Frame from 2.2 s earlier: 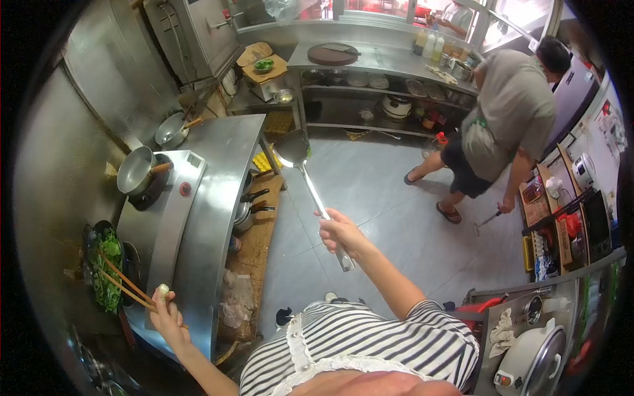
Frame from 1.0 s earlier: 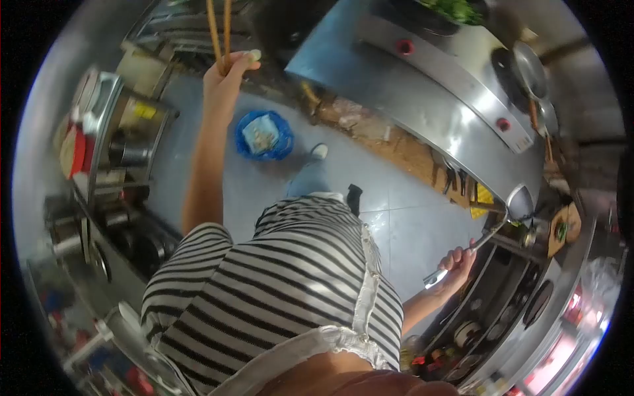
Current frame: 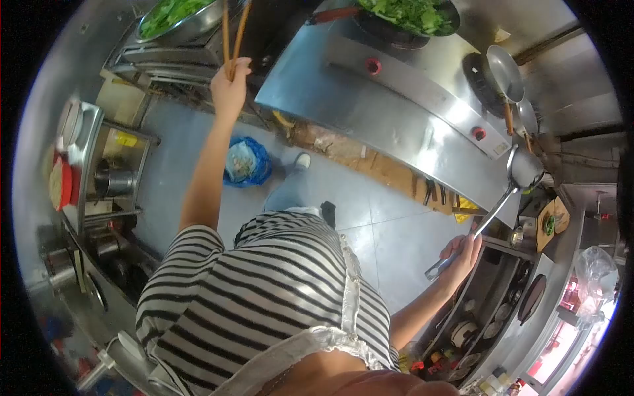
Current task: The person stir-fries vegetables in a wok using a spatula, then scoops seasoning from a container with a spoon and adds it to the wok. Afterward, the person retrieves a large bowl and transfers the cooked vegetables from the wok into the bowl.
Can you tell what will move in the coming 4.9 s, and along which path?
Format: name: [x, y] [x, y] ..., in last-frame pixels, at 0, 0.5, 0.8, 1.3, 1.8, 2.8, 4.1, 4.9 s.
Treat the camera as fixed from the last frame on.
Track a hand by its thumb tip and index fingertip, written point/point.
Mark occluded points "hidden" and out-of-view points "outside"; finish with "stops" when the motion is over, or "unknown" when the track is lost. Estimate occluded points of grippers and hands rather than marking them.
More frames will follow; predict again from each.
metal spatula: [495, 210] [447, 29] [412, 13] [465, 2] [437, 4] outside [469, 10] [462, 15]
pair of long wooden chopsticks: [233, 42] outside [315, 9] [309, 10] [310, 12] [302, 12] [317, 3] [315, 2]
left hand: [243, 63]/[245, 61] [311, 9]/[307, 9] [318, 21]/[315, 16] [318, 21]/[315, 16] [319, 23]/[315, 17] [316, 25]/[313, 19] [323, 17]/[320, 22] [323, 15]/[320, 20]
right hand: [473, 235]/[475, 224] [473, 50]/[474, 43] [435, 29]/[435, 25] [487, 2]/[493, 8] [450, 16]/[453, 17] outside [480, 10]/[485, 16] [490, 31]/[488, 26]

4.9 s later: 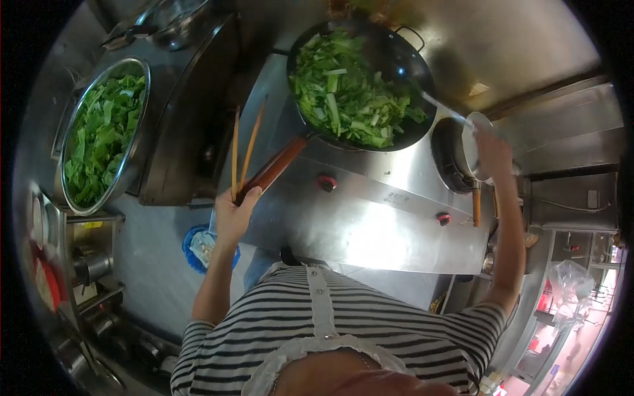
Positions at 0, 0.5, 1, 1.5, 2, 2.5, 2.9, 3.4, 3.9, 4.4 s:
metal spatula: [444, 108] [390, 49] [432, 139] [422, 110] [360, 84] [421, 153] [437, 113] [408, 89] [434, 117] [394, 57]
left hand: [257, 187]/[255, 183] [256, 189]/[254, 183] [257, 188]/[256, 188] [257, 186]/[257, 196] [255, 189]/[256, 194] [257, 190]/[258, 196] [256, 189]/[257, 193] [256, 189]/[255, 192] [256, 188]/[257, 195] [256, 188]/[255, 188]
right hand: [477, 137]/[476, 126] [419, 66]/[414, 57] [481, 185]/[468, 161] [455, 141]/[449, 122] [404, 110]/[387, 90] [459, 184]/[447, 164] [469, 133]/[469, 130] [421, 96]/[424, 98] [473, 151]/[467, 136] [411, 68]/[415, 62]

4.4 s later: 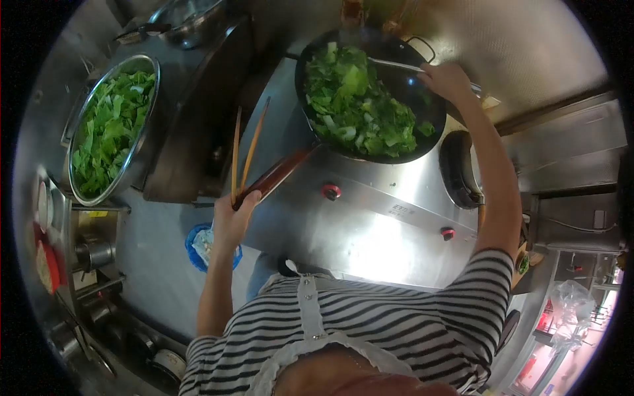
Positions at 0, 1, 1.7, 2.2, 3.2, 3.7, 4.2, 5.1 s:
metal spatula: [404, 66] [438, 125] [409, 150] [376, 102] [470, 117] [421, 122] [421, 53] [436, 164]
right hand: [421, 78]/[425, 73] [456, 163]/[451, 136] [436, 186]/[428, 161] [412, 138]/[400, 116] [494, 124]/[499, 130] [443, 150]/[444, 136] [441, 60]/[450, 63] [477, 198]/[468, 176]

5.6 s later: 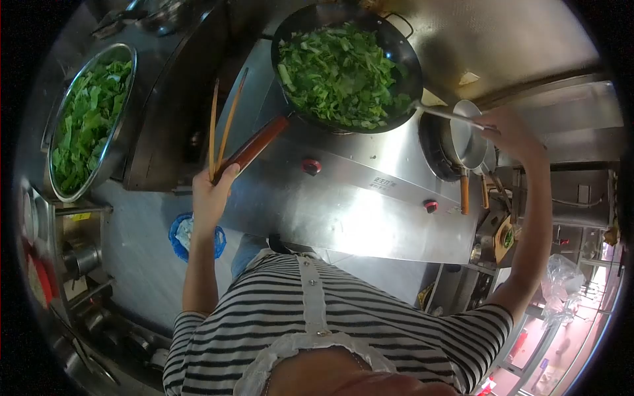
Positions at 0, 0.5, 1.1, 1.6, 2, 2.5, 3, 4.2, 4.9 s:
metal spatula: [448, 115] [411, 118] [391, 100] [376, 89] [399, 107] [400, 106] [410, 68] [375, 40] [387, 107]
right hand: [482, 133]/[473, 121] [443, 134]/[441, 126] [429, 117]/[420, 105] [432, 117]/[413, 95] [448, 134]/[431, 114] [444, 134]/[434, 117] [424, 77]/[430, 82] [395, 46]/[401, 39] [424, 140]/[413, 119]

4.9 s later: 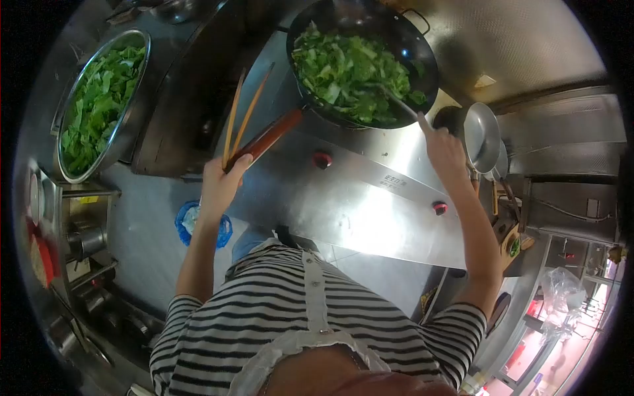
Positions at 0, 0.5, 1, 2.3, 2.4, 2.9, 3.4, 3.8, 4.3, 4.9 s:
metal spatula: [401, 104] [387, 68] [390, 95] [408, 129] [384, 103] [408, 70] [391, 79] [406, 118] [417, 140] [417, 140]
pair of long wooden chopsticks: [240, 119] [231, 117] [232, 115] [227, 113] [225, 112] [225, 115] [221, 111] [172, 133] [378, 308] [385, 365]
left hand: [248, 158]/[247, 159] [247, 155]/[244, 153] [245, 157]/[243, 153] [239, 153]/[239, 148] [239, 152]/[239, 146] [240, 153]/[240, 147] [239, 154]/[238, 149] [183, 177]/[206, 166] [329, 285]/[328, 281] [367, 349]/[375, 346]
right hand: [437, 139]/[427, 118] [415, 98]/[407, 78] [409, 124]/[405, 106] [414, 151]/[416, 135] [406, 141]/[405, 124] [422, 99]/[423, 80] [419, 112]/[413, 92] [421, 153]/[427, 132] [359, 299]/[353, 288] [381, 356]/[379, 349]

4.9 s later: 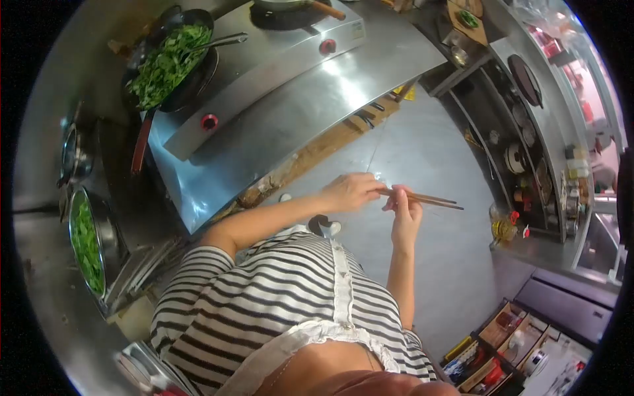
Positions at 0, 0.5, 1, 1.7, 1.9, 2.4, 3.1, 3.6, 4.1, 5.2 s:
pair of long wooden chopsticks: [421, 198] [347, 105] [348, 103] hidden hidden hidden hidden hidden hidden hidden
square white seasoning container with handle: hidden hidden hidden hidden [576, 194] [576, 194] [578, 198] [579, 196] [588, 194] [560, 224]
small white seasoning spoon: hidden hidden hidden hidden hidden hidden [579, 203] [581, 202] [590, 200] [563, 213]
left hand: [377, 198]/[385, 188] [320, 99]/[327, 95] [339, 93]/[346, 90] [429, 144]/[426, 135] [506, 131]/[499, 131] [578, 190]/[574, 188] [576, 195]/[573, 191] [578, 196]/[575, 195] [586, 194]/[583, 192] [556, 235]/[552, 233]
right hand: [401, 191]/[393, 188] [383, 203]/[392, 197] [376, 276]/[373, 277] [483, 225]/[479, 226] [496, 225]/[493, 226] [525, 220]/[524, 219] [571, 220]/[571, 219] [571, 212]/[570, 211] [569, 209]/[568, 208] [571, 206]/[568, 199]

